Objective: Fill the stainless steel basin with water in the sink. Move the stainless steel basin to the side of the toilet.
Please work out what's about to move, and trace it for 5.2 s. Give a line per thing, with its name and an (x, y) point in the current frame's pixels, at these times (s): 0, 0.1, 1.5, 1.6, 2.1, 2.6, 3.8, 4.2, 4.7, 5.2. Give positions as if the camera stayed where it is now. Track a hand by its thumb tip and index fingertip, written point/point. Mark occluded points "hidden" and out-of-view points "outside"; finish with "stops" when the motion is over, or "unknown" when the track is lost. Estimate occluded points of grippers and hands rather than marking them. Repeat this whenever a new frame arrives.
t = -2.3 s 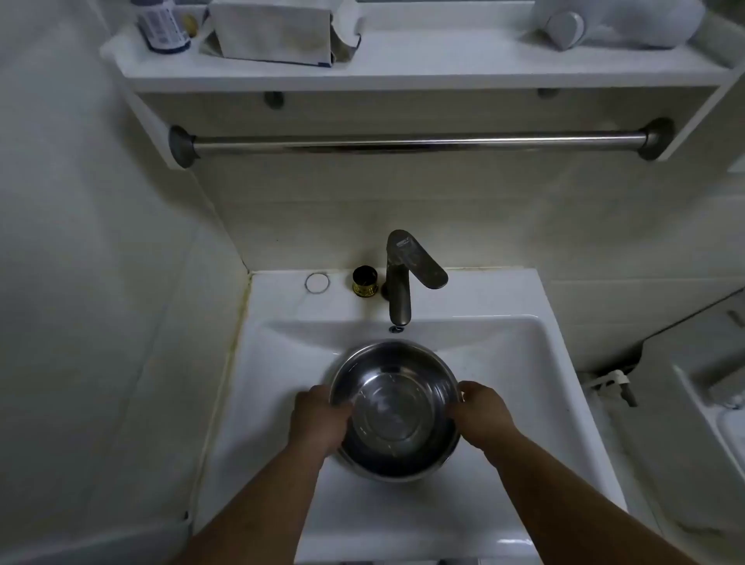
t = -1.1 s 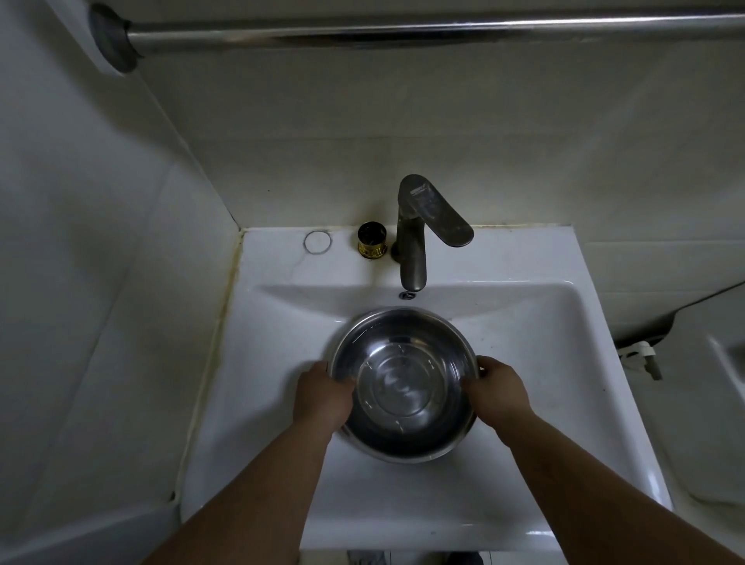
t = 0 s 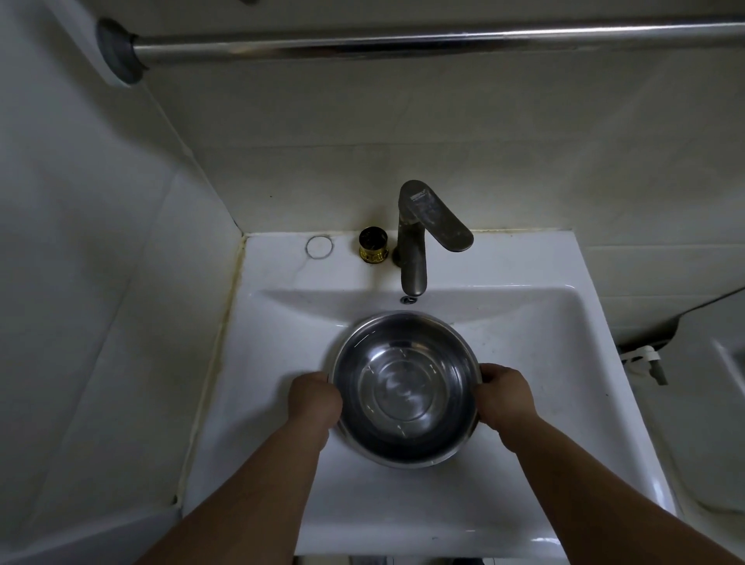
stainless steel basin: (405, 388) (406, 389) (402, 390) (402, 392) (414, 402) (432, 423) (642, 484) outside outside outside
left hand: (325, 402)/(335, 401) (326, 401)/(338, 398) (323, 395)/(331, 387) (320, 395)/(330, 389) (321, 403)/(332, 395) (329, 425)/(345, 418) (476, 445)/(501, 425) (624, 510)/(652, 493) outside outside
right hand: (479, 393)/(461, 389) (480, 395)/(461, 389) (476, 393)/(459, 390) (478, 395)/(459, 390) (496, 415)/(477, 408) (533, 429)/(507, 414) outside outside outside outside

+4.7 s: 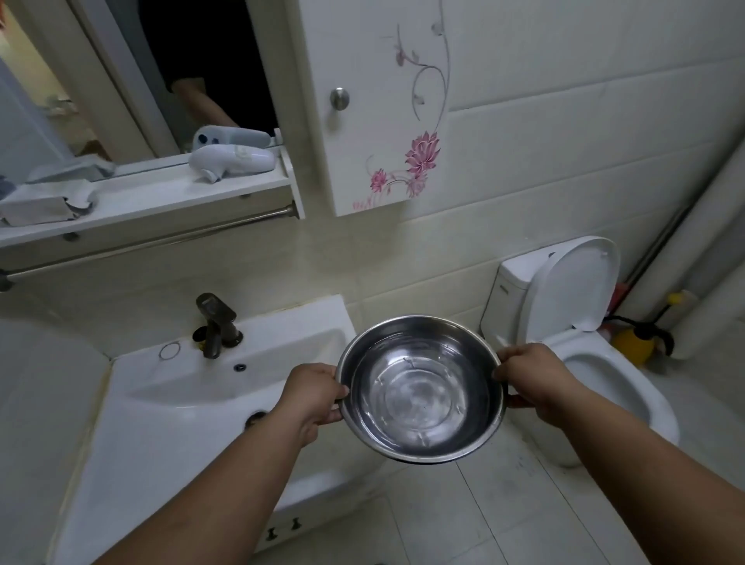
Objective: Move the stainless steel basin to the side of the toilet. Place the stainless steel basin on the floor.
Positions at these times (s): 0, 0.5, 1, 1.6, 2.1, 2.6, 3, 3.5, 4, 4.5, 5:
stainless steel basin: (421, 389) (452, 354) (476, 334) (514, 331) (506, 368) (483, 387) (469, 401) (454, 415) (447, 419) stops
left hand: (340, 394)/(351, 382) (378, 354)/(388, 342) (407, 340)/(417, 328) (459, 355)/(462, 344) (464, 389)/(474, 377) (444, 409)/(447, 398) (434, 421)/(438, 410) (422, 431)/(426, 422) (419, 435)/(421, 426) stops
right hand: (504, 384)/(487, 378) (528, 353)/(510, 337) (547, 331)/(527, 321) (571, 314)/(557, 315) (550, 356)/(533, 349) (523, 374)/(508, 369) (503, 390)/(490, 383) (484, 404)/(475, 402) (475, 409)/(466, 407) stops

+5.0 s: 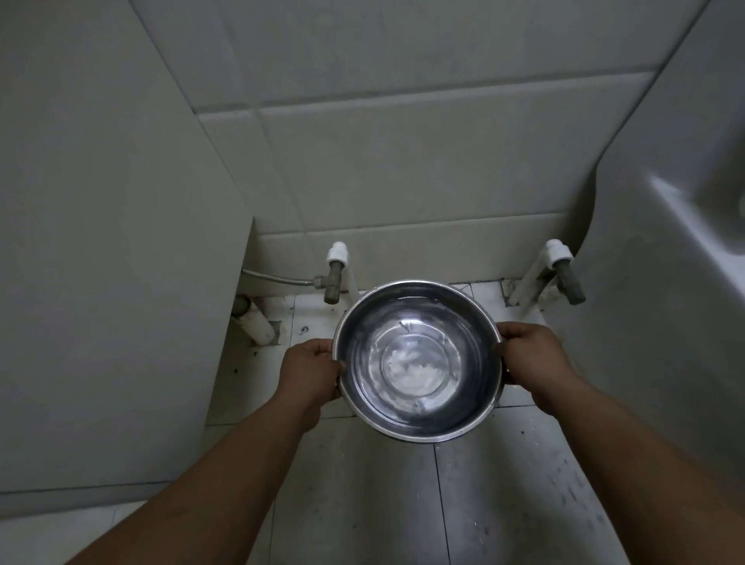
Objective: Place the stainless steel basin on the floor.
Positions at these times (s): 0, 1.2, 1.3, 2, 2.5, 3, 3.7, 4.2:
stainless steel basin: (418, 361) (418, 371) (417, 373) (404, 381) (402, 377) stops
left hand: (337, 375)/(348, 356) (336, 380)/(348, 366) (336, 381)/(347, 368) (321, 388)/(334, 376) (320, 380)/(330, 369) (318, 377)/(327, 369) stops
right hand: (502, 360)/(475, 344) (506, 370)/(482, 363) (505, 372)/(483, 367) (491, 377)/(472, 377) (488, 374)/(468, 375) (486, 374)/(465, 373) (484, 368)/(468, 370) (487, 370)/(469, 368)

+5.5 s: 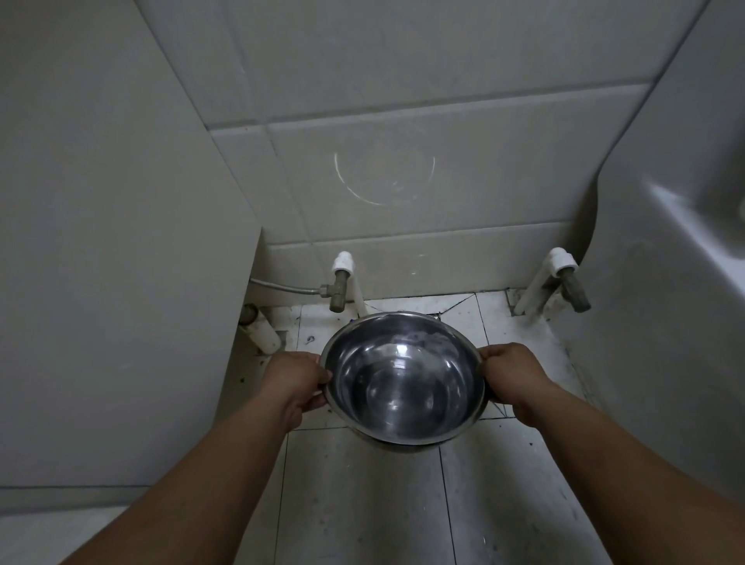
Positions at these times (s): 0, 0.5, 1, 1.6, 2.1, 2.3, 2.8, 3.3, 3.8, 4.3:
left hand: (323, 380)/(332, 371) (323, 377)/(330, 372) (325, 375)/(332, 369) (325, 374)/(333, 366) (323, 374)/(331, 365) (323, 372)/(331, 365) (322, 372)/(330, 363) (322, 367)/(329, 360) (323, 364)/(329, 357) (325, 359)/(330, 352)
right hand: (487, 375)/(469, 377) (491, 376)/(473, 378) (492, 377)/(479, 379) (492, 379)/(482, 380) (492, 381)/(485, 381) (493, 380)/(484, 381) (492, 380)/(485, 382) (489, 378)/(481, 381) (488, 377)/(475, 381) (487, 376)/(471, 373)

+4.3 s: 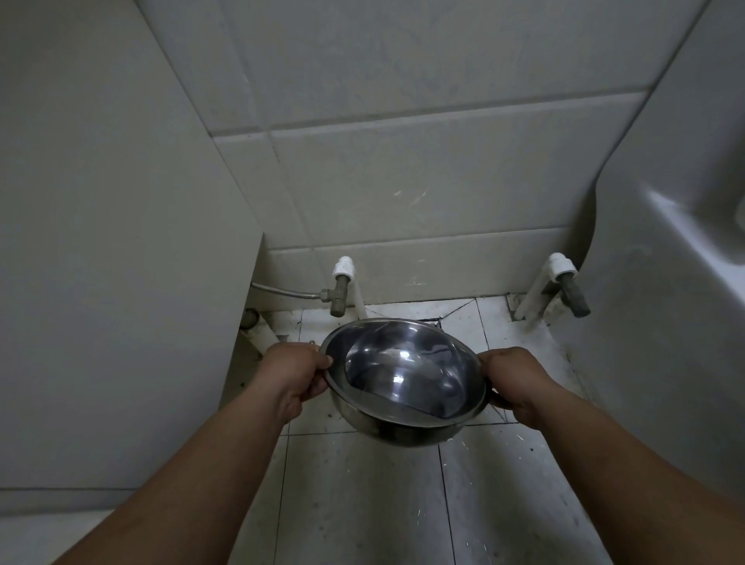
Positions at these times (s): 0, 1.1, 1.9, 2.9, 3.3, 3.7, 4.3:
left hand: (326, 363)/(330, 356) (325, 356)/(330, 351) (323, 352)/(329, 350) (326, 345)/(330, 344) (329, 340)/(333, 341) (331, 333)/(335, 337) (333, 327)/(338, 332)

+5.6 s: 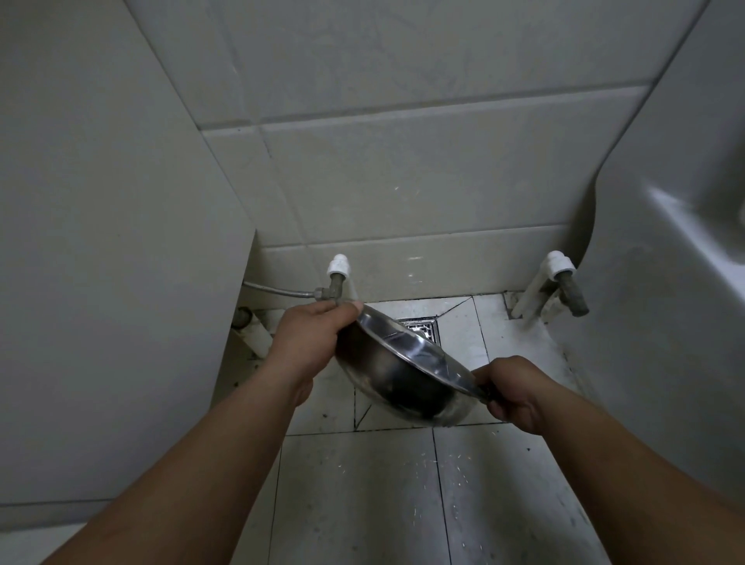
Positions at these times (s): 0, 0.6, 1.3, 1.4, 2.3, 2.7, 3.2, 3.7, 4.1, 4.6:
stainless steel basin: (409, 367) (410, 363) (413, 351) (413, 350) (421, 343) (422, 342) (421, 342) (418, 346) (424, 334) (423, 326)
left hand: (357, 302)/(361, 310) (380, 287)/(377, 292) (370, 279)/(361, 265) (370, 283)/(362, 264) (377, 282)/(363, 259) (379, 283)/(364, 260) (376, 286)/(364, 261) (366, 284)/(365, 263) (369, 268)/(378, 270) (354, 305)/(368, 293)
right hand: (482, 389)/(470, 385) (473, 395)/(459, 390) (475, 401)/(466, 394) (476, 398)/(466, 393) (473, 382)/(461, 383) (475, 383)/(462, 386) (483, 384)/(473, 385) (490, 382)/(479, 380) (486, 357)/(485, 360) (486, 336)/(487, 335)

